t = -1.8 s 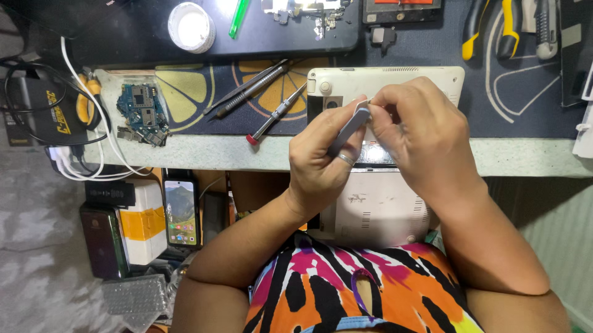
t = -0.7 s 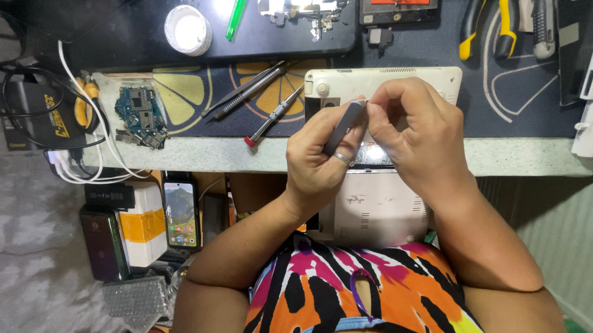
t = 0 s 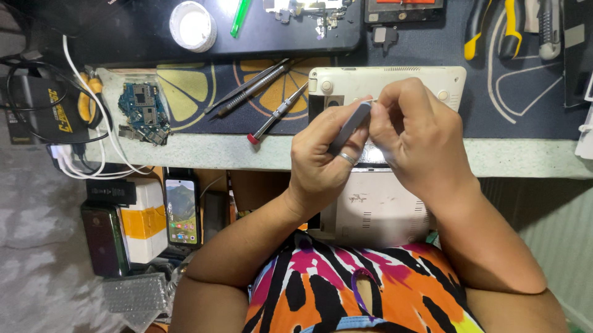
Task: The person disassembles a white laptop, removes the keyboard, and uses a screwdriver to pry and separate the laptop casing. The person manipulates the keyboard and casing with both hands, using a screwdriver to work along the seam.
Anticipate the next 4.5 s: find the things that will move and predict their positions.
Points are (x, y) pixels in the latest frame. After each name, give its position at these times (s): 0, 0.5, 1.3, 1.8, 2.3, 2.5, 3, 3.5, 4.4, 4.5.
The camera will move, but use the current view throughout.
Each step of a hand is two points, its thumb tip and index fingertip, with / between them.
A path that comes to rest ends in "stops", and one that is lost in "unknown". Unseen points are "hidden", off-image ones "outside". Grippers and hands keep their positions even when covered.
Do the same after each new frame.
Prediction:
white laptop: (382, 157) (382, 157) (382, 157) (382, 157) (382, 157) (382, 157) (380, 151) (402, 155) (395, 151) (399, 149)
silver-lined memory cover panel: (359, 128) (257, 107) (189, 108) (209, 127) (197, 106) (203, 107) stops
blue plastic pry tool: (349, 130) (235, 114) (163, 97) (191, 107) (181, 100) (312, 162) (312, 186) (323, 177) (329, 93) (321, 97)
left hand: (363, 129)/(366, 101) (257, 116)/(256, 111) (189, 100)/(181, 92) (209, 113)/(199, 96) (209, 98)/(178, 82) (324, 176)/(294, 178) (331, 205)/(335, 179) (326, 200)/(334, 189) (327, 98)/(319, 87) (312, 98)/(309, 93)
right hand: (373, 104)/(386, 104) (377, 113)/(390, 116) (377, 118)/(395, 124) (379, 119)/(397, 126) (436, 100)/(440, 100) (428, 91)/(439, 93) (414, 98)/(434, 95) (433, 127)/(467, 75) (478, 123)/(518, 93) (483, 124)/(518, 93)

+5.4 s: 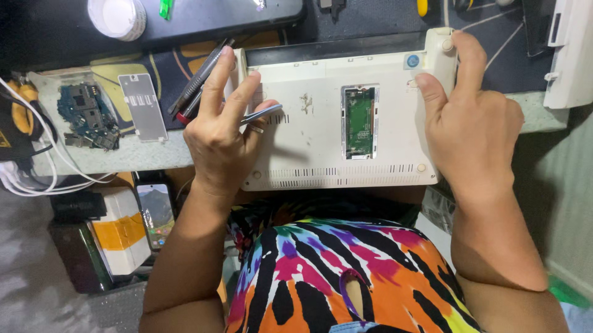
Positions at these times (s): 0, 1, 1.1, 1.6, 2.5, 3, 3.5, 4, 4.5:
white laptop: (341, 118) (342, 117) (342, 116) (343, 120) (363, 114) (358, 115) (337, 119) (332, 125) (336, 123)
blue plastic pry tool: (259, 115) (261, 114) (261, 112) (263, 114) (272, 71) (289, 93) (288, 123) hidden hidden
left hand: (279, 102)/(255, 74) (270, 94)/(255, 72) (268, 93)/(255, 71) (267, 97)/(254, 77) (278, 70)/(262, 52) (277, 76)/(265, 66) (268, 99)/(256, 88) (351, 183)/(358, 164) (329, 178)/(319, 150)
right hand: (419, 76)/(461, 38) (431, 92)/(465, 57) (434, 92)/(466, 58) (396, 168)/(429, 112) (440, 162)/(441, 119) (428, 163)/(429, 133) (405, 155)/(404, 145) (401, 166)/(401, 148) (401, 165)/(404, 142)

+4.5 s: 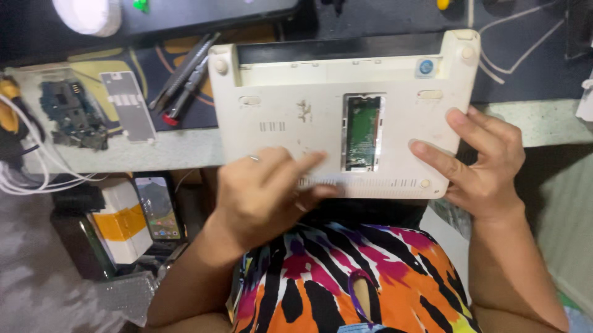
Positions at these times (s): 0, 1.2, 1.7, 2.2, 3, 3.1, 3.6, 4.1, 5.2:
white laptop: (339, 118) (357, 116) (347, 121) (348, 124) (348, 122) (349, 123) (346, 164) (340, 207) (345, 91)
left hand: (326, 181)/(315, 152) (209, 100)/(203, 86) (239, 113)/(213, 83) (253, 117)/(215, 77) (239, 160)/(209, 91) (238, 187)/(204, 97) (246, 295)/(210, 157) outside/(179, 214) (324, 203)/(314, 171)
right hand: (406, 167)/(410, 143) (414, 165)/(435, 125) (444, 98)/(496, 45) (441, 90)/(497, 39) (460, 82)/(533, 16) (458, 85)/(526, 18) (471, 114)/(474, 73) (528, 149)/(439, 138) (444, 177)/(464, 128)

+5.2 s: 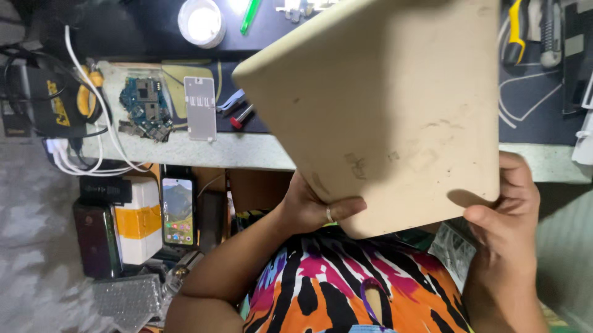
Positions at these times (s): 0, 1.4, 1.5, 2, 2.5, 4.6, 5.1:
white laptop: (389, 116) (384, 144) (380, 143) (374, 138) (371, 140) (365, 143) (366, 147)
left hand: (361, 208)/(357, 178) (316, 206)/(281, 142) (313, 207)/(276, 145) (316, 201)/(309, 165) (317, 201)/(309, 163) (271, 39)/(288, 21) (290, 87)/(276, 50)
right hand: (468, 196)/(484, 159) (457, 105)/(481, 95) (450, 104)/(470, 91) (455, 109)/(469, 93) (398, 218)/(475, 150) (403, 212)/(433, 162) (407, 209)/(435, 162)

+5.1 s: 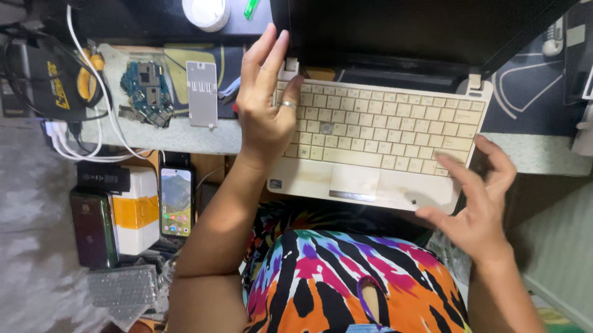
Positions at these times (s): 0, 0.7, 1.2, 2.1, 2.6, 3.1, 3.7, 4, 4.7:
white laptop: (372, 139) (381, 137) (379, 142) (380, 142) (381, 143) (379, 144) (382, 145) (380, 146) (380, 150)
cream laptop keyboard: (376, 128) (381, 128) (382, 132) (381, 130) (382, 132) (381, 131) (384, 132) (384, 133) (410, 94)
left hand: (295, 76)/(283, 36) (309, 104)/(297, 80) (320, 90)/(300, 88) (322, 86)/(304, 84) (321, 83)/(302, 88) (318, 83)/(305, 78) (315, 83)/(305, 83) (311, 87)/(300, 89) (293, 81)/(272, 40)
right hand: (411, 203)/(440, 156) (371, 142)/(411, 98) (376, 130)/(419, 101) (376, 129)/(399, 99) (369, 137)/(386, 96) (381, 100)/(406, 99) (476, 97)/(497, 100) (472, 136)/(492, 108) (514, 104)/(526, 99)

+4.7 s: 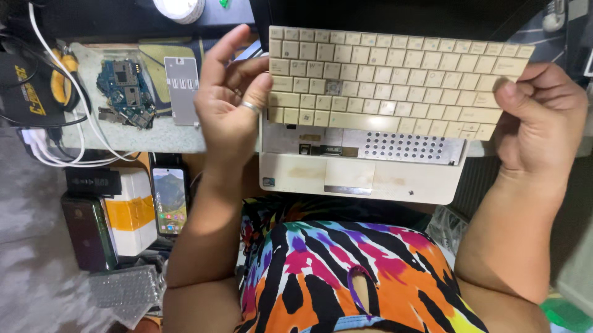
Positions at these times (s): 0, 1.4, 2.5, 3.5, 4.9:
white laptop: (363, 143) (362, 123) (365, 132) (370, 133) (380, 136)
left hand: (269, 78)/(243, 37) (290, 85)/(282, 72) (342, 208)/(354, 166) (343, 205)/(355, 172) (217, 114)/(207, 107)
right hand: (499, 87)/(510, 81) (546, 8)/(550, 10) (526, 10)/(519, 20) outside/(538, 13) (529, 22)/(520, 27)

